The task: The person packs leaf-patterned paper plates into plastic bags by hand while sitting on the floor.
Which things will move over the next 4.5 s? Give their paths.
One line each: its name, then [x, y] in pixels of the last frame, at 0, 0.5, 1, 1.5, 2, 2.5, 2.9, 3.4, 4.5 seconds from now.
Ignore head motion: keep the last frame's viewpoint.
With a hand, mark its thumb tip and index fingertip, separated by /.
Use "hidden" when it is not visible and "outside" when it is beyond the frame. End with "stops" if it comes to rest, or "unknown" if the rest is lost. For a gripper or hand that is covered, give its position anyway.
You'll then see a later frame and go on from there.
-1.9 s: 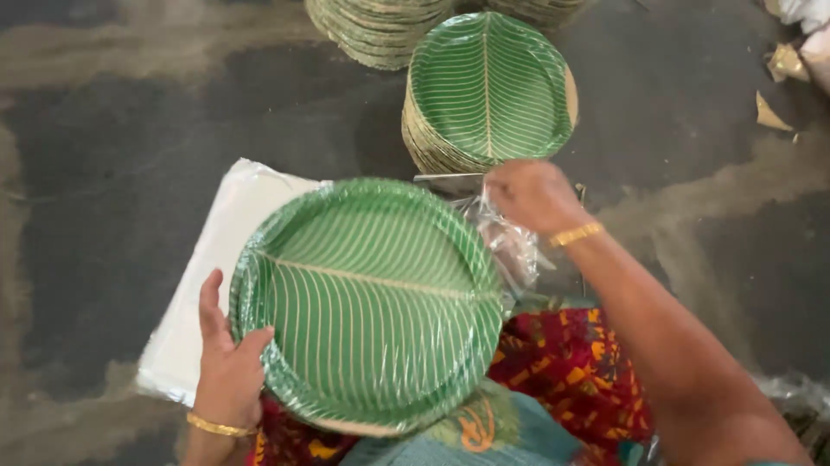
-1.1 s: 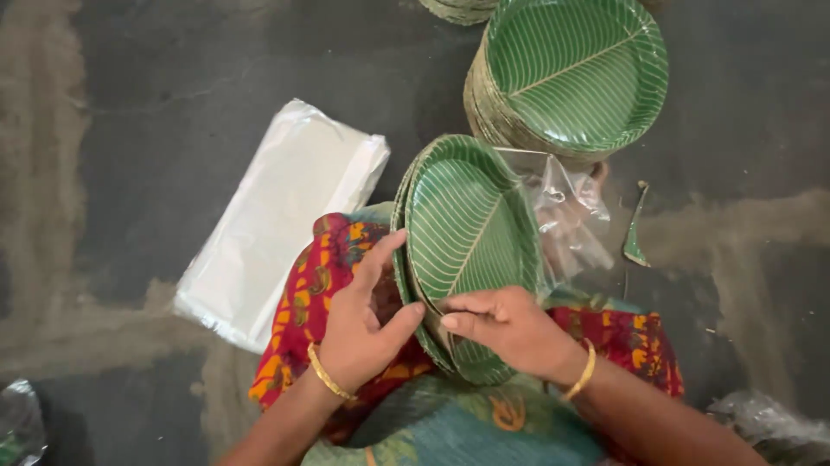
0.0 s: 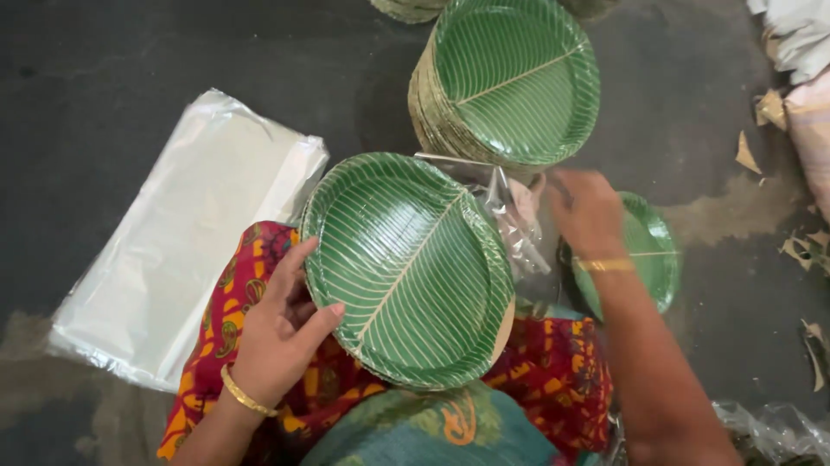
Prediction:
bunch of green leaf-patterned paper plates: [407, 269] [385, 261] [367, 270] [440, 297] [619, 428] [680, 446] stops
green leaf-patterned paper plate: [516, 78] [488, 65] [451, 135] [482, 324] hidden hidden hidden hidden hidden
clear plastic bag: [508, 217] [508, 217] [508, 217] [508, 217] [509, 239] [488, 240] [498, 222] [452, 270] [428, 302]
left hand: [337, 313]/[313, 244] [329, 308]/[304, 239] [308, 326]/[274, 257] [333, 332]/[294, 250] [499, 322]/[502, 311] [435, 268]/[433, 265] [446, 285]/[470, 250] [428, 317]/[444, 300] [480, 321]/[470, 313]
right hand: [551, 190]/[558, 174] [478, 149]/[481, 143] [549, 204]/[546, 196] [416, 409]/[405, 371] [613, 408]/[624, 384] [575, 354]/[579, 346] [496, 295]/[498, 291] [563, 399]/[551, 378] [524, 380]/[537, 347]

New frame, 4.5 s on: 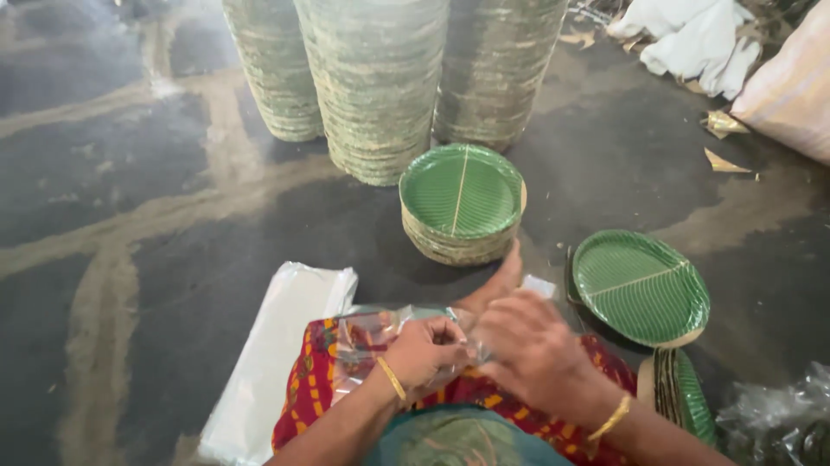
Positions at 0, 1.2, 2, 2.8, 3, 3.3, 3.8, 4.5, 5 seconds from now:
bunch of green leaf-patterned paper plates: [677, 399] [677, 399] [677, 399] [578, 347] [502, 327] [470, 351] [466, 363] [651, 293] outside
clear plastic bag: [415, 343] [470, 260] [486, 289] [511, 249] [506, 256] [475, 346] [452, 364] [586, 285] outside
left hand: [472, 352]/[462, 348] [376, 286]/[390, 263] [519, 407]/[514, 375] [474, 372]/[486, 354] [398, 338]/[410, 323] [379, 407]/[396, 381] [349, 345]/[349, 307] [492, 255]/[507, 250] [532, 246]/[564, 265]
right hand: [485, 365]/[479, 334] [574, 254]/[580, 256] [523, 367]/[539, 297] [654, 280]/[661, 282] [605, 329]/[611, 326] [599, 439]/[606, 439] [531, 436]/[521, 371] [689, 405]/[701, 369] outside

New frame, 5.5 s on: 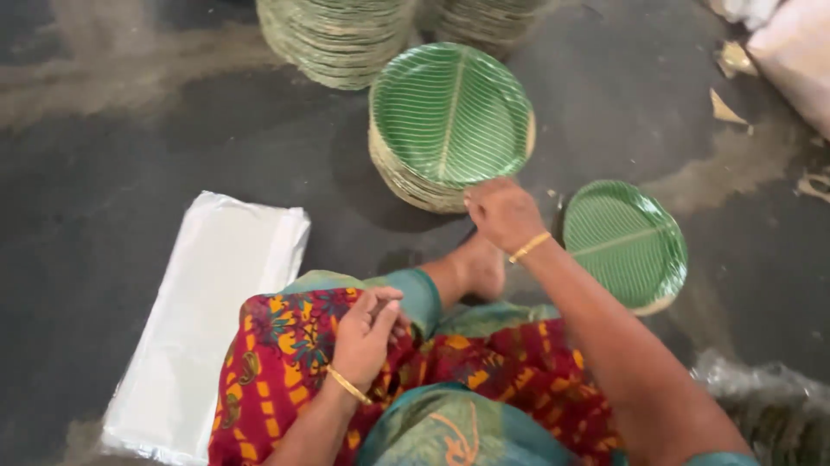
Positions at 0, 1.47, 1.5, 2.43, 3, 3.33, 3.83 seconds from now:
green leaf-patterned paper plate with a tan edge: [625, 246] [625, 246] [625, 246] [651, 231] [434, 297] [399, 301] [384, 313]
bunch of green leaf-patterned paper plates: [451, 114] [497, 280] [494, 279] [405, 318] [431, 308] [419, 309] [417, 316]
a few green leaf-patterned paper plates: hidden [460, 113] [460, 113] [460, 113] [460, 113] [425, 114] [433, 108]
left hand: [393, 305]/[398, 297] [464, 319]/[437, 254] [460, 314]/[434, 253] [311, 352]/[296, 285] [361, 319]/[330, 269] [354, 323]/[331, 279] [355, 327]/[331, 282]
right hand: [467, 206]/[468, 197] [475, 331]/[467, 307] [480, 326]/[472, 308] [607, 291]/[608, 274] [458, 392]/[447, 378] [416, 188]/[415, 177] [432, 166]/[433, 158]

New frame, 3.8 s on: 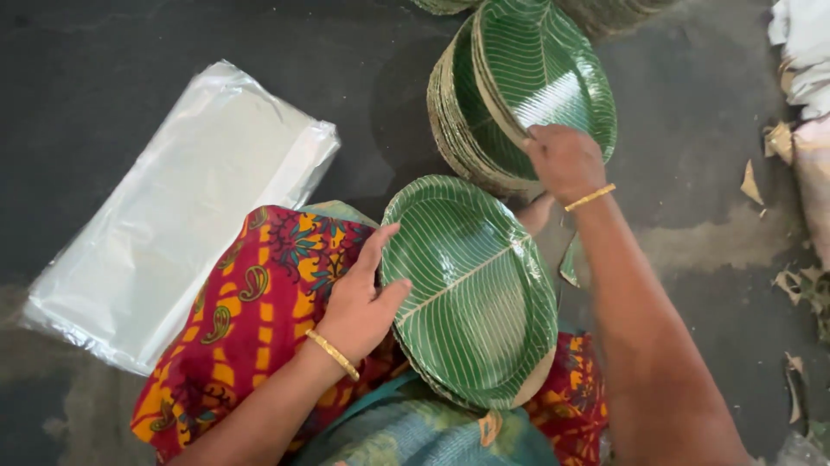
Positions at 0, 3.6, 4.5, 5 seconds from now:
bunch of green leaf-patterned paper plates: [467, 296] [647, 420] stops
left hand: [405, 284]/[393, 226] [153, 251]/[152, 257] [157, 227]/[161, 233] [166, 237]/[161, 241]

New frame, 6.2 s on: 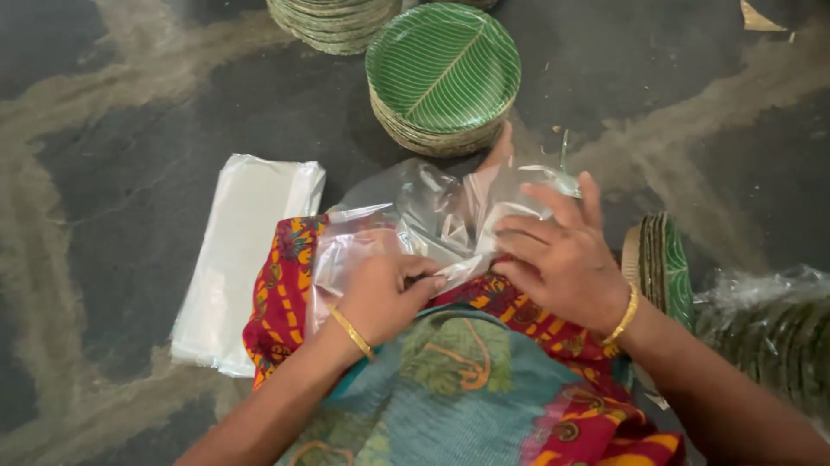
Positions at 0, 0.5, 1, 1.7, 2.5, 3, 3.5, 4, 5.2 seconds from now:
clear plastic bag: [434, 233] [401, 236] [380, 230] [415, 228] [443, 202] [443, 228] [436, 246] [411, 220] [494, 216]
left hand: [439, 282]/[441, 274] [450, 280]/[439, 278] [363, 115]/[361, 106] [440, 260]/[430, 254] [445, 261]/[439, 247] [446, 262]/[429, 258] [426, 221]/[422, 219] [456, 187]/[446, 141] [422, 222]/[428, 197]
right hand: [498, 271]/[500, 248] [463, 286]/[472, 268] [470, 299]/[473, 292] [506, 207]/[503, 180] [486, 255]/[483, 244] [493, 261]/[486, 245] [466, 290]/[461, 276] [449, 205]/[460, 171] [619, 235]/[630, 210]

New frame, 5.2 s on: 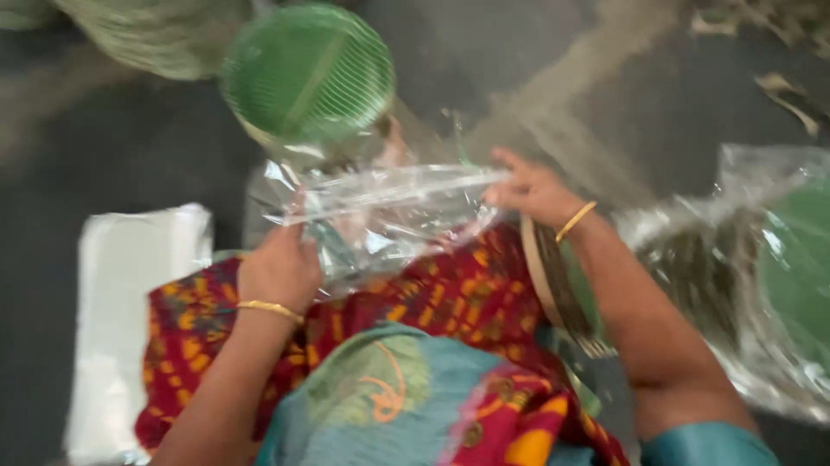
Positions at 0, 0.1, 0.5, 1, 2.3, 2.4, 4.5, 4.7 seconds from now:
bunch of green leaf-patterned paper plates: [564, 285] [564, 285] [559, 275] [530, 268] [645, 178] outside outside outside
clear plastic bag: [383, 217] [378, 214] [366, 227] [453, 209] [525, 204] [759, 112] outside outside
left hand: [310, 246]/[309, 219] [328, 261]/[312, 246] [384, 304]/[370, 279] [418, 314]/[434, 298] [357, 154]/[352, 140] [405, 130]/[401, 120] unknown
right hand: [503, 200]/[506, 174] [524, 208]/[523, 182] [457, 267]/[473, 179] [542, 152]/[548, 155] [581, 262]/[607, 218] [756, 240]/[797, 212] unknown

